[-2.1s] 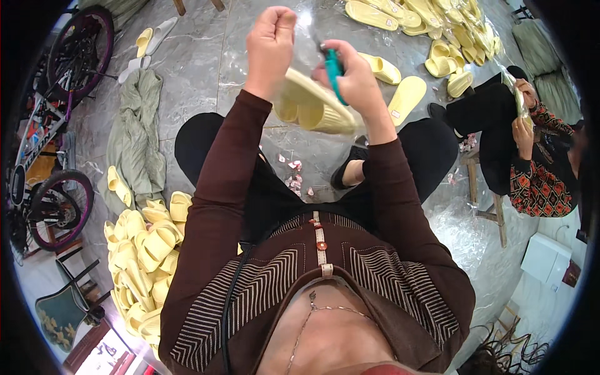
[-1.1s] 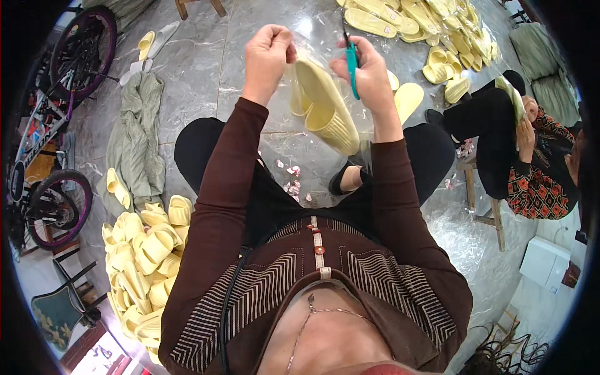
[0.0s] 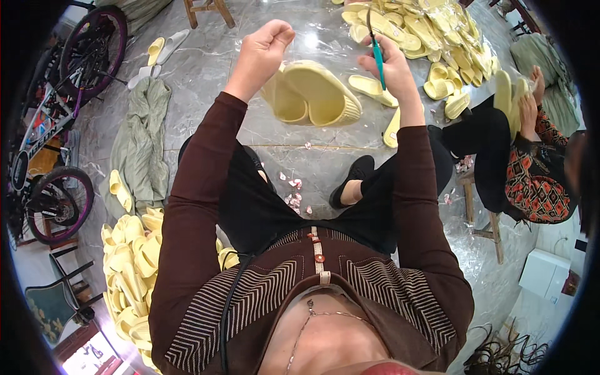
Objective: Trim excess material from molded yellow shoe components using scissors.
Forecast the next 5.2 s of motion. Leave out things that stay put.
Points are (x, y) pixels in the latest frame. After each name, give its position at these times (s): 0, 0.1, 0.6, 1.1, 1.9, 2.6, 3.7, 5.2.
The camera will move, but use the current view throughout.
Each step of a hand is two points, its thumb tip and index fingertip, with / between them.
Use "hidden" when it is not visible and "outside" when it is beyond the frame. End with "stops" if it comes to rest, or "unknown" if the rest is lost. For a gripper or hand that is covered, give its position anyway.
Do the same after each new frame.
teal-handled scissors: (376, 51) (383, 48) (317, 58) (325, 70) (374, 67) (374, 68) (363, 83) (357, 43)
yellow slipper: (285, 97) (278, 98) (278, 110) (284, 116) (318, 110) (340, 126) (325, 67) (316, 95)
yellow slipper: (322, 93) (315, 90) (299, 107) (304, 111) (330, 79) (332, 103) (305, 91) (336, 103)
clear plastic bag: (317, 82) (310, 81) (292, 96) (297, 98) (315, 89) (337, 107) (301, 79) (328, 95)
left hand: (289, 33)/(289, 37) (280, 27)/(280, 32) (291, 35)/(294, 44) (296, 41)/(300, 48) (249, 28)/(248, 27) (307, 110)/(307, 108) (239, 58)/(248, 60) (308, 119)/(314, 119)
right hand: (360, 57)/(364, 43) (365, 54)/(372, 41) (298, 64)/(315, 50) (310, 70)/(322, 57) (353, 66)/(365, 57) (359, 69)/(371, 60) (350, 77)/(353, 77) (340, 35)/(340, 21)

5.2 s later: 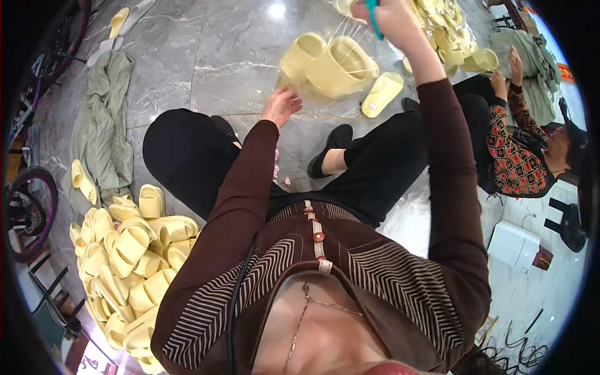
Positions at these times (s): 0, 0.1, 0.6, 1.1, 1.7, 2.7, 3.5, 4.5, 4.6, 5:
teal-handled scissors: (373, 11) (380, 11) (413, 33) (477, 79) (431, 44) (310, 6) (385, 21) (336, 44) (333, 43) (338, 52)
yellow slipper: (300, 59) (294, 57) (293, 58) (287, 74) (241, 43) outside outside (307, 62) stops
yellow slipper: (341, 67) (337, 56) (327, 59) (341, 92) (331, 57) (268, 28) (309, 34) (290, 60) (295, 62) (304, 89)
clear plastic bag: (333, 58) (337, 52) (349, 65) (405, 126) (374, 54) (283, 28) (320, 33) (298, 63) (302, 65) (309, 85)
left hand: (289, 84)/(295, 84) (294, 84)/(298, 84) (284, 70)/(291, 69) (276, 77)/(277, 74) (248, 46)/(246, 43) outside outside (278, 45)/(278, 41) (282, 47)/(282, 43) (300, 46)/(301, 55)
right hand: outside outside (385, 21)/(387, 3) (460, 70)/(467, 55) (428, 42)/(434, 36) (297, 5)/outside (367, 15)/(374, 13) (336, 46)/(345, 36) (325, 45)/(335, 33) (326, 56)/(334, 44)

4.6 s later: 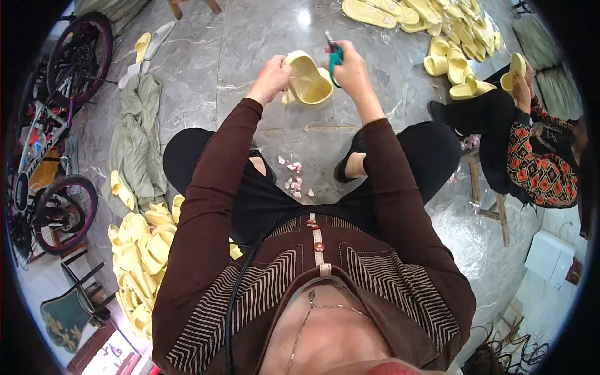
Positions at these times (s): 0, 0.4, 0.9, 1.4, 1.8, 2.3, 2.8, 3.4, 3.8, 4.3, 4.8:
teal-handled scissors: (335, 57) (341, 66) (399, 66) (306, 85) (359, 87) (336, 74) (344, 87) (386, 75) (416, 82) (420, 119) (485, 162)
yellow slipper: (307, 79) (317, 105) (322, 70) (283, 106) (332, 73) (302, 63) (267, 98) stops
clear plastic bag: (308, 82) (315, 103) (291, 97) (261, 123) (242, 87) (231, 60) (236, 41) (274, 69) (333, 112) (329, 147) (404, 154)
left hand: (286, 67)/(287, 63) (299, 66)/(303, 74) (266, 63)/(260, 72) (280, 66)/(282, 83) (200, 39)/(206, 51) (145, 45)/(171, 43) (138, 83)/(158, 72) (188, 68)/(187, 69) (221, 64)/(219, 68) (290, 75)/(302, 89) (297, 52)/(301, 43)
right hand: (327, 60)/(335, 46) (329, 71)/(336, 58) (389, 60)/(396, 59) (306, 85)/(303, 72) (354, 82)/(357, 74) (321, 74)/(325, 68) (362, 75)/(336, 66) (376, 64)/(385, 66) (389, 82)/(399, 68) (391, 133)/(398, 115) (479, 154)/(487, 148)

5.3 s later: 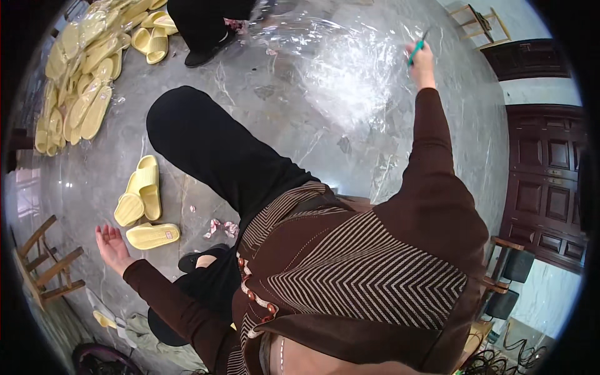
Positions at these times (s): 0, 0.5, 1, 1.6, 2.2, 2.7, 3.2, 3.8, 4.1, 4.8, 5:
teal-handled scissors: (417, 48) (399, 95) (356, 94) (210, 44) (140, 205) (119, 212) (124, 216) (125, 222) (128, 220) (119, 192) (113, 185)
yellow slipper: (153, 235) (153, 235) (153, 235) (153, 235) (148, 233) (111, 242) (111, 247) (115, 258) (119, 255) (107, 232) (100, 227)
clear plastic bag: (342, 52) (244, 142) stops
left hand: (97, 234)/(97, 226) (102, 247)/(102, 240) (98, 240)/(99, 231) (160, 250)/(164, 252) (154, 228)/(154, 226) (113, 242)/(113, 237) (137, 244)/(129, 246) (140, 243)/(134, 243) (143, 243)/(139, 244) (129, 272)/(127, 270) (135, 261)/(139, 254)
right hand: (407, 45)/(411, 43) (391, 93)/(393, 92) (344, 92)/(346, 93) (193, 41)/(182, 34) (141, 219)/(138, 205) (118, 228)/(115, 219) (121, 232)/(115, 222) (125, 239)/(122, 229) (128, 236)/(125, 227) (114, 208)/(112, 208) (110, 200)/(106, 202)

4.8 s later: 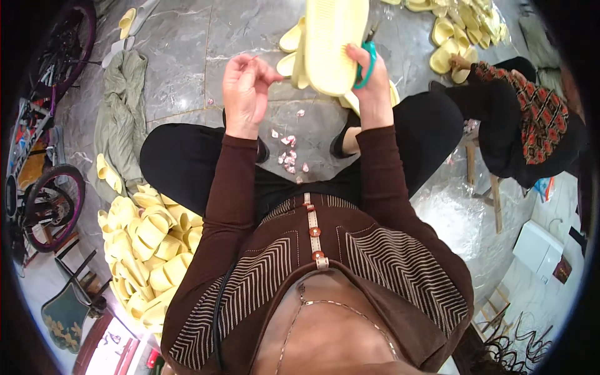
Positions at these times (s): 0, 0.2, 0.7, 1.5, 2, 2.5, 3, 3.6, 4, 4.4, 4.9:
teal-handled scissors: (367, 56) (387, 57) (416, 66) (352, 62) (354, 63) (340, 67) (334, 70) (328, 70) (326, 72) (348, 65) (366, 62)
yellow slipper: hidden hidden (311, 47) (311, 49) (305, 40) (292, 43) (307, 38) (288, 40) (283, 40) (321, 35) (342, 25)
yellow slipper: (334, 40) (351, 36) (384, 40) (333, 42) (332, 59) (315, 91) (310, 96) (316, 69) (314, 66) (314, 88) (323, 79)
left hand: (260, 61)/(261, 58) (255, 63)/(262, 66) (266, 66)/(309, 74) (303, 61)/(309, 58) (299, 63)/(291, 59) (294, 69)/(296, 69) (298, 67)/(292, 59) (304, 72)/(302, 64) (299, 72)/(300, 68) (270, 66)/(270, 66) (283, 103)/(283, 98)
right hand: (350, 47)/(340, 40) (371, 50)/(356, 36) (413, 69)/(393, 71) (333, 58)/(335, 48) (333, 60)/(341, 49) (324, 66)/(329, 55) (316, 69)/(321, 63) (312, 76)/(325, 65) (309, 78)/(324, 66) (330, 61)/(336, 58) (348, 54)/(352, 51)

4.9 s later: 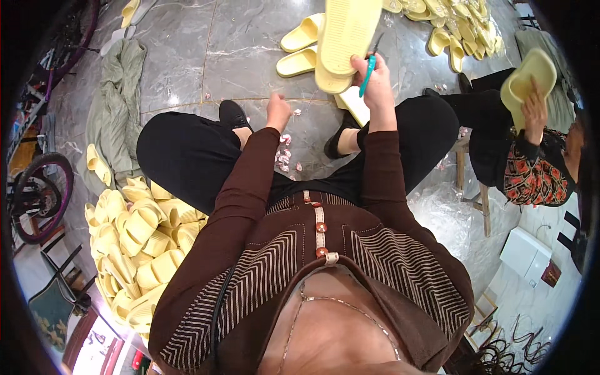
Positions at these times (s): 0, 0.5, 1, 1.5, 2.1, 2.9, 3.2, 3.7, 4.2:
teal-handled scissors: (370, 65) (331, 80) (342, 83) (335, 91) (340, 76) (297, 94) (336, 75) (372, 66) (390, 70)
yellow slipper: (350, 28) (291, 46) (303, 45) (306, 51) (307, 98) stops
yellow slipper: (331, 77) (303, 106) (288, 80) (274, 70) (262, 49) (272, 62) (283, 44) (326, 56) (332, 49)
left hand: (283, 101)/(283, 96) (290, 119)/(286, 117) (292, 102)/(296, 96) (261, 41)/(269, 35) (261, 54)/(253, 48) (268, 57)/(260, 52) (281, 60)/(277, 53) (286, 64)/(284, 65) (302, 105)/(305, 86)
right hand: (355, 56)/(358, 54) (316, 78)/(318, 74) (326, 80)/(319, 70) (325, 95)/(310, 78) (325, 73)/(325, 62) (289, 90)/(281, 89) (326, 64)/(322, 68) (361, 64)/(380, 62) (377, 67)/(391, 63)

